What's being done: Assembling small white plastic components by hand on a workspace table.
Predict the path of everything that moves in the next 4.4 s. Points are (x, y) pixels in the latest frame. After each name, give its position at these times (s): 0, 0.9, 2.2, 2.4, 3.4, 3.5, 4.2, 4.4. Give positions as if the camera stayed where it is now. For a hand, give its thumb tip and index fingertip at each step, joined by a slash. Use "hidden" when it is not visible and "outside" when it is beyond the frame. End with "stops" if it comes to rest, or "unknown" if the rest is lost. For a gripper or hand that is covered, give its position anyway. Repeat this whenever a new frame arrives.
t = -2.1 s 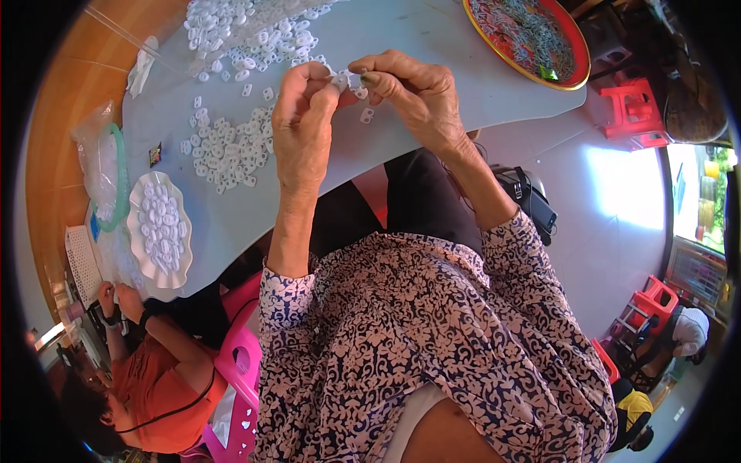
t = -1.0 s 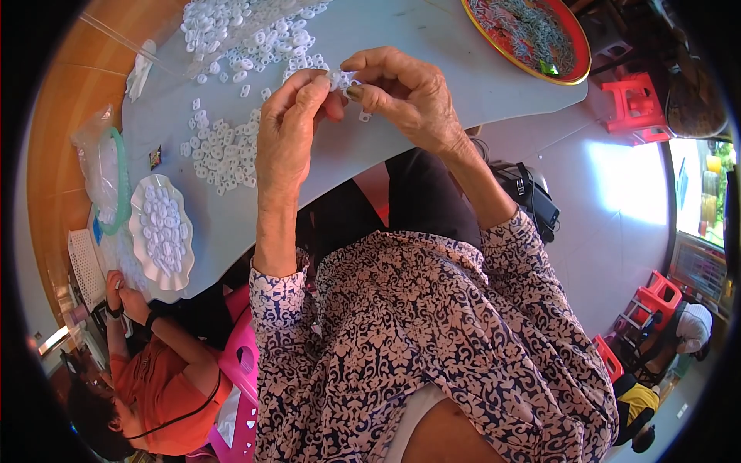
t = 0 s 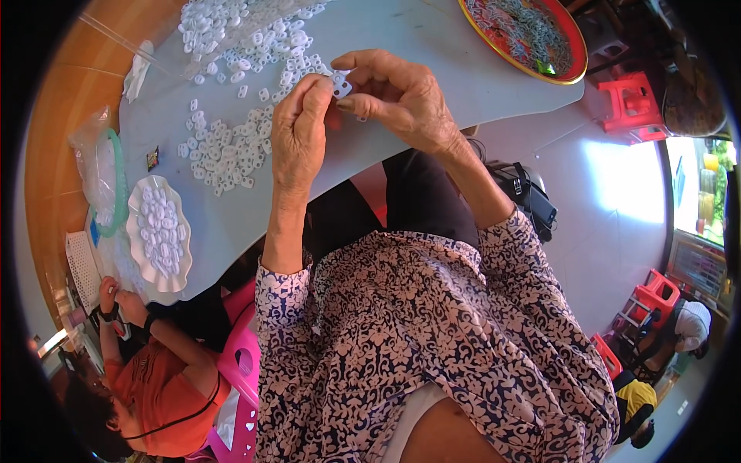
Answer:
left hand: (326, 78)/(333, 98) (332, 83)/(343, 102) (332, 93)/(340, 96) (327, 97)/(337, 102) (316, 91)/(316, 84) (323, 92)/(323, 86) (344, 90)/(341, 82) (339, 90)/(338, 77)
right hand: (347, 99)/(340, 69) (345, 106)/(347, 84) outside (413, 1)/(416, 0) (367, 64)/(364, 52) (366, 66)/(363, 54) (364, 80)/(355, 68) (366, 83)/(358, 70)

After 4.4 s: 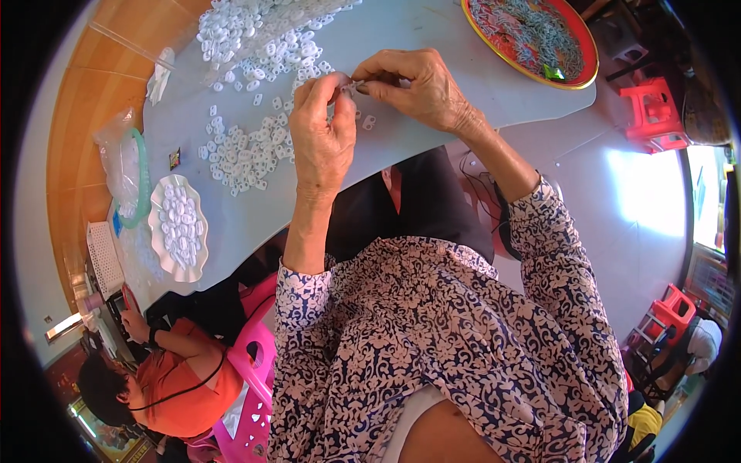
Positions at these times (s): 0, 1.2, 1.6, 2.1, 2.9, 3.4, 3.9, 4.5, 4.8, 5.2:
white plastic base piece: (351, 87) (360, 91) (361, 90) (362, 91) (362, 91) (362, 89) (365, 90) (365, 92) stops
left hand: (344, 95)/(343, 82) (358, 97)/(363, 99) (354, 91)/(364, 92) (357, 91)/(367, 91) (356, 94)/(366, 92) (357, 93)/(367, 93) (358, 94)/(369, 97) (363, 97)/(370, 102) stops
right hand: (370, 88)/(363, 75) (363, 84)/(364, 88) (370, 77)/(361, 66) (370, 76)/(363, 65) (374, 77)/(365, 69) (377, 74)/(368, 65) (378, 79)/(367, 70) (373, 82)/(365, 77) (370, 85)/(374, 91) (371, 80)/(382, 96)

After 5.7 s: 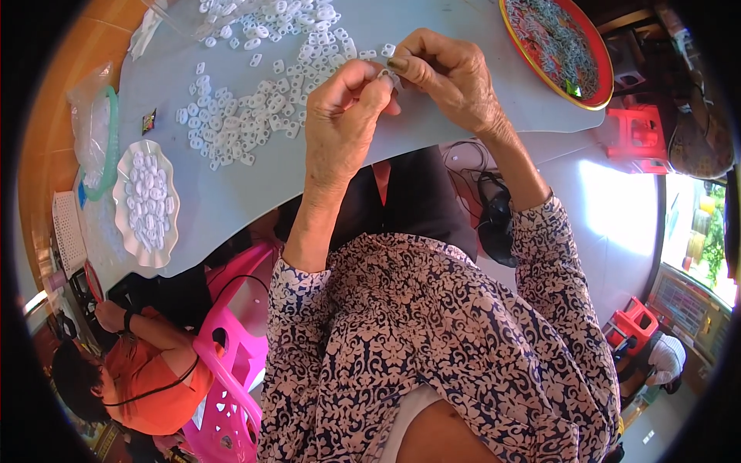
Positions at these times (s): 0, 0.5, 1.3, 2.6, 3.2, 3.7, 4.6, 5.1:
white plastic base piece: (390, 76) (393, 72) hidden (383, 60) (402, 47) (395, 50) (381, 57) (377, 64)
left hand: (387, 78)/(393, 86) (388, 74)/(394, 81) (365, 72)/(373, 79) (364, 45)/(361, 31) (358, 42)/(367, 26) (381, 36)/(386, 22) (355, 44)/(372, 55) (356, 47)/(366, 63)
right hand: (395, 63)/(396, 67) (405, 48)/(401, 61) (372, 0)/(367, 11) (393, 63)/(391, 54) (408, 50)/(403, 46) (438, 25)/(427, 30) (398, 55)/(387, 51) (389, 67)/(383, 42)

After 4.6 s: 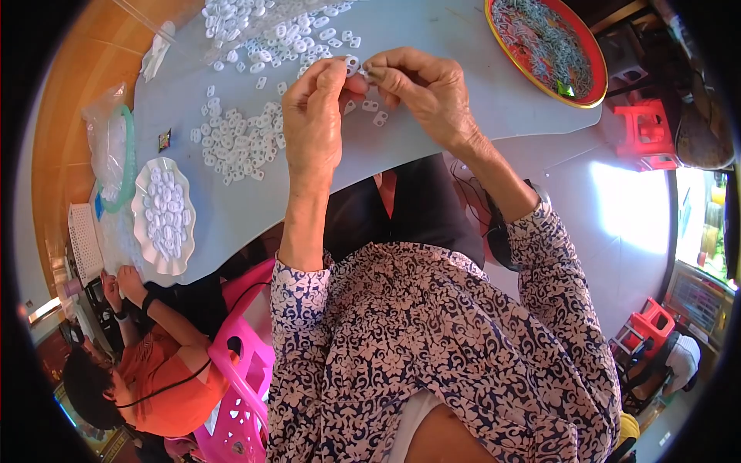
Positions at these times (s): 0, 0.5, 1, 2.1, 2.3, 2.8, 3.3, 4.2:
white plastic base piece: (365, 72) (362, 79) (363, 76) (360, 85) (363, 87) (371, 88) (366, 89) hidden
white oval plastic cover: (351, 65) (350, 67) (358, 69) (357, 83) (360, 84) (369, 87) (365, 88) hidden
left hand: (339, 61)/(357, 71) (340, 64)/(351, 78) (347, 61)/(352, 81) (342, 79)/(345, 96) (346, 80)/(350, 96) (350, 81)/(353, 101) (348, 86)/(355, 106) (346, 102)/(356, 128)
right hand: (380, 68)/(371, 66) (372, 80)/(366, 57) (376, 81)/(369, 60) (361, 99)/(357, 71) (361, 99)/(362, 76) (367, 100)/(368, 81) (369, 90)/(364, 86) outside

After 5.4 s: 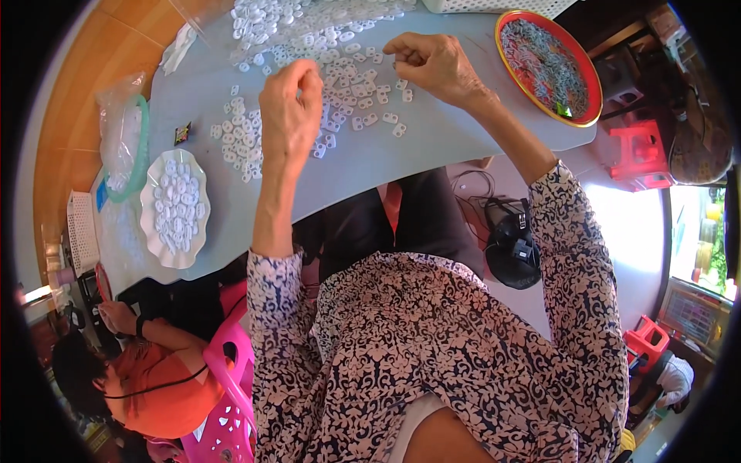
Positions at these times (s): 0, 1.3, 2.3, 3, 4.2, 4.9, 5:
left hand: (313, 75)/(315, 73) (321, 77)/(322, 77) (335, 75)/(332, 78) (343, 82)/(339, 79) (374, 75)/(383, 84) (382, 83)/(389, 89) (377, 81)/(385, 86)
right hand: (399, 63)/(394, 54) (406, 70)/(407, 60) (403, 79)/(397, 69) (397, 82)/(392, 72) (391, 81)/(383, 71) (396, 66)/(388, 67) (395, 69)/(388, 61)

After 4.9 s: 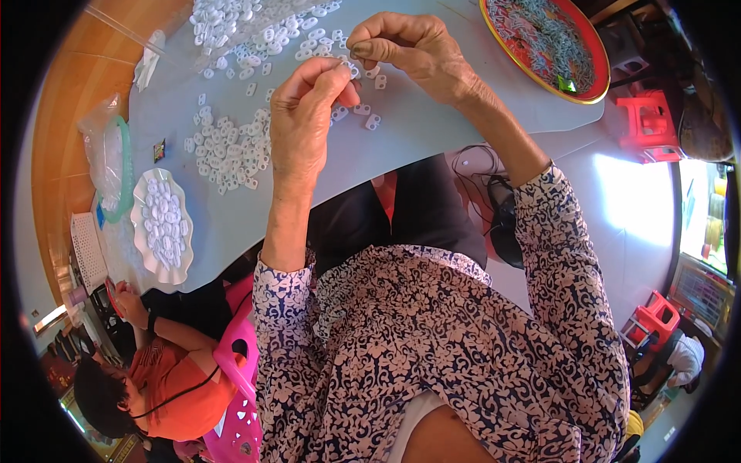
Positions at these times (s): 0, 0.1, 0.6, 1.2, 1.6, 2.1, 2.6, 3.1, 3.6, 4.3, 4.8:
white plastic base piece: (348, 66) (345, 66) (350, 59) (353, 51) (351, 52) (349, 57) (355, 64) (350, 64) (359, 62) (368, 50) (353, 53)
left hand: (343, 69)/(354, 73) (337, 67)/(349, 70) (343, 60)/(352, 63) (352, 55)/(357, 62) (349, 55)/(355, 61) (342, 59)/(351, 65) (353, 69)/(362, 71) (348, 71)/(356, 73) (354, 67)/(365, 71) (305, 57)/(313, 48) (318, 58)/(330, 54)
right hand: (358, 47)/(351, 49) (357, 50)/(349, 43) (358, 43)/(352, 35) (363, 40)/(353, 29) (356, 41)/(359, 51) (355, 36)/(362, 55) (354, 49)/(358, 60) (356, 44)/(355, 57) (355, 49)/(362, 63) (372, 50)/(367, 48) (365, 55)/(354, 53)

